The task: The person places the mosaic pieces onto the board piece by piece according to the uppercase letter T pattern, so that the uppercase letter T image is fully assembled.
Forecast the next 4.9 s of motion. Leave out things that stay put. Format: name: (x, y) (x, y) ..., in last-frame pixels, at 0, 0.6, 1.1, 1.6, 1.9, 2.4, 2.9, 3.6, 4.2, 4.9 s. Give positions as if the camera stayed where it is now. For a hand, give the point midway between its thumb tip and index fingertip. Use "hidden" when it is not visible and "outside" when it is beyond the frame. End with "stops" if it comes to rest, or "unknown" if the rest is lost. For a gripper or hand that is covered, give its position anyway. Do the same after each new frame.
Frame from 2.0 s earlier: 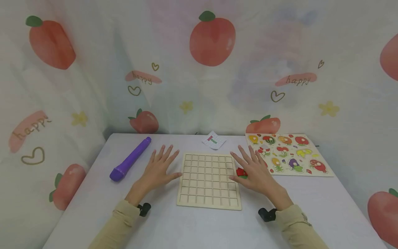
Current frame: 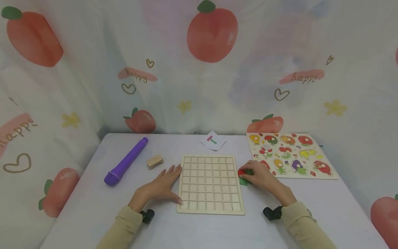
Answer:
red square mosaic tile: (241, 172) (234, 168) (220, 165) (213, 163) (209, 164) (203, 163) stops
right hand: (246, 173) (239, 169) (225, 166) (218, 165) (214, 165) (208, 165) (206, 165) (208, 165) (219, 166) (237, 170)

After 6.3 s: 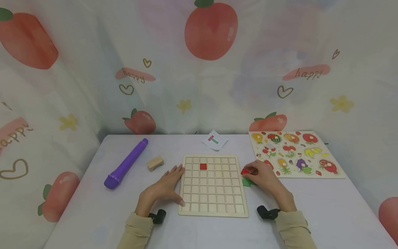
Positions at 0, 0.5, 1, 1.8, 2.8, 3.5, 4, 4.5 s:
red square mosaic tile: (244, 172) (245, 171) (245, 171) (240, 167) (218, 165) (211, 165) stops
right hand: (250, 172) (250, 172) (251, 171) (246, 168) (224, 165) (217, 165) (216, 166) (225, 168)

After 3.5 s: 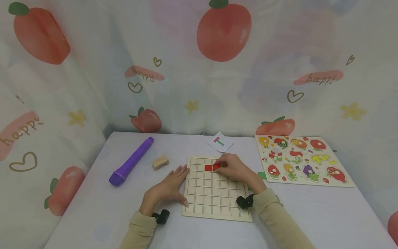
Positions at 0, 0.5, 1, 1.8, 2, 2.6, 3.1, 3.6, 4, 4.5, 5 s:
red square mosaic tile: hidden hidden hidden hidden hidden (258, 180) (258, 180) (258, 181) (258, 181) (254, 180) (244, 175)
right hand: (222, 168) (222, 168) (230, 170) (252, 176) (257, 176) (264, 179) (263, 180) (263, 181) (263, 182) (259, 182) (249, 177)

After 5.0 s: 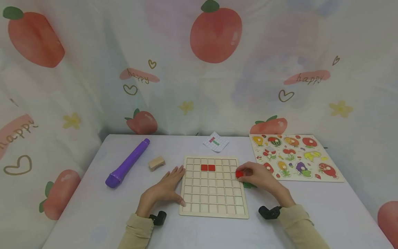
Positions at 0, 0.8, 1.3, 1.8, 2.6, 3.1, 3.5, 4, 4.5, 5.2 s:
red square mosaic tile: (239, 174) (224, 168) (219, 167) stops
green square mosaic tile: (247, 185) (247, 185) (247, 185) (247, 185) (247, 185) (247, 185) (247, 185) (246, 183) (246, 183) (245, 176)
right hand: (244, 175) (230, 169) (225, 168) (227, 167) (239, 173) (246, 175) (250, 179) (250, 182) (251, 183) (250, 176)

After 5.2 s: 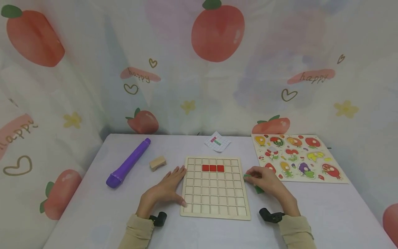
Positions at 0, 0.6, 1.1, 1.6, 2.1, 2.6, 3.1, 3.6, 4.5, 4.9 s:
green square mosaic tile: (247, 177) (240, 171) (234, 170) (227, 170) (218, 173) (214, 174) stops
right hand: (252, 177) (247, 170) (242, 169) (235, 169) (226, 172) (222, 174) (222, 174) (230, 171) (254, 168) (262, 170)

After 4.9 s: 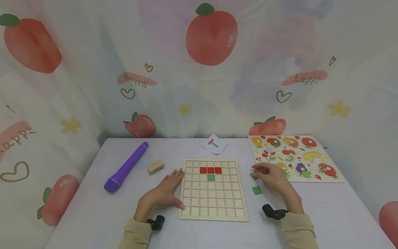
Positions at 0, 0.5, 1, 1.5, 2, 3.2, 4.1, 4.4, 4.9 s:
green square mosaic tile: (254, 176) (254, 175) (254, 175) (253, 176) (252, 177) (232, 176) (219, 180) (215, 182) (211, 184)
right hand: (259, 171) (262, 173) (261, 174) (261, 175) (259, 174) (239, 173) (227, 179) (223, 181) (220, 183)

